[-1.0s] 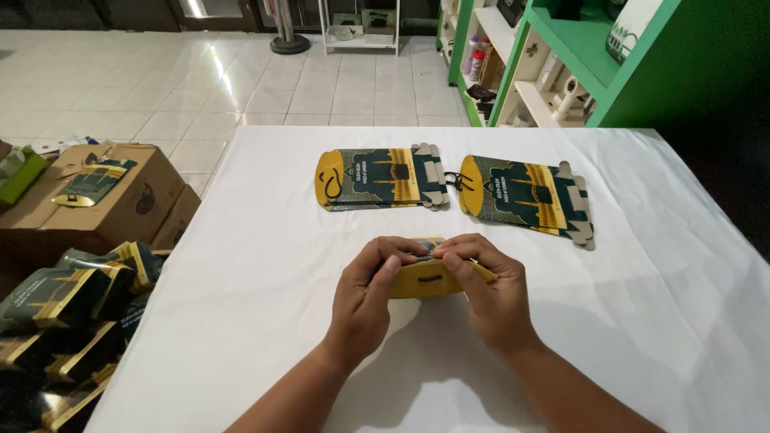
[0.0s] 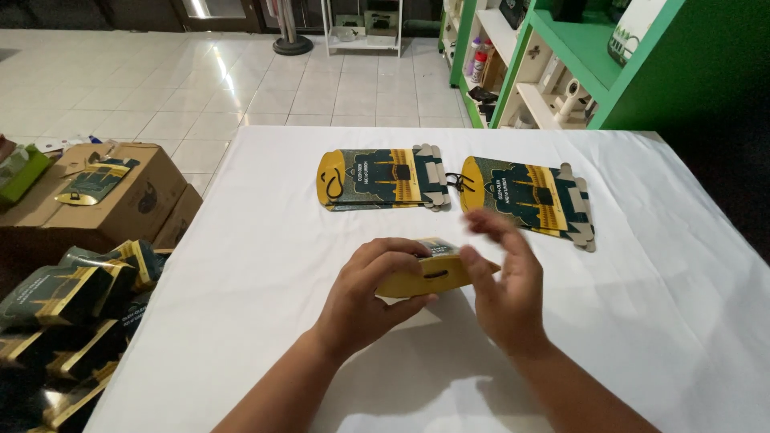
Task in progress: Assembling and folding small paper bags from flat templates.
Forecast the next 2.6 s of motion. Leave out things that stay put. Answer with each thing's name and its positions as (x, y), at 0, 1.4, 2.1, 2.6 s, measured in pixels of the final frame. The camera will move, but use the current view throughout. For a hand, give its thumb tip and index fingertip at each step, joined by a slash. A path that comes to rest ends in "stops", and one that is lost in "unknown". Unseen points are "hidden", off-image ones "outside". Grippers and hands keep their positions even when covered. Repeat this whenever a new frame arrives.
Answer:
dark green and yellow paper gift bag: (423, 269) (426, 247) (413, 245) (408, 236)
left hand: (428, 299)/(425, 270) (410, 261)/(402, 229) (421, 255)/(423, 242) (396, 306)/(380, 239)
right hand: (468, 251)/(466, 225) (444, 268)/(439, 236) (447, 255)/(473, 211) (441, 242)/(430, 238)

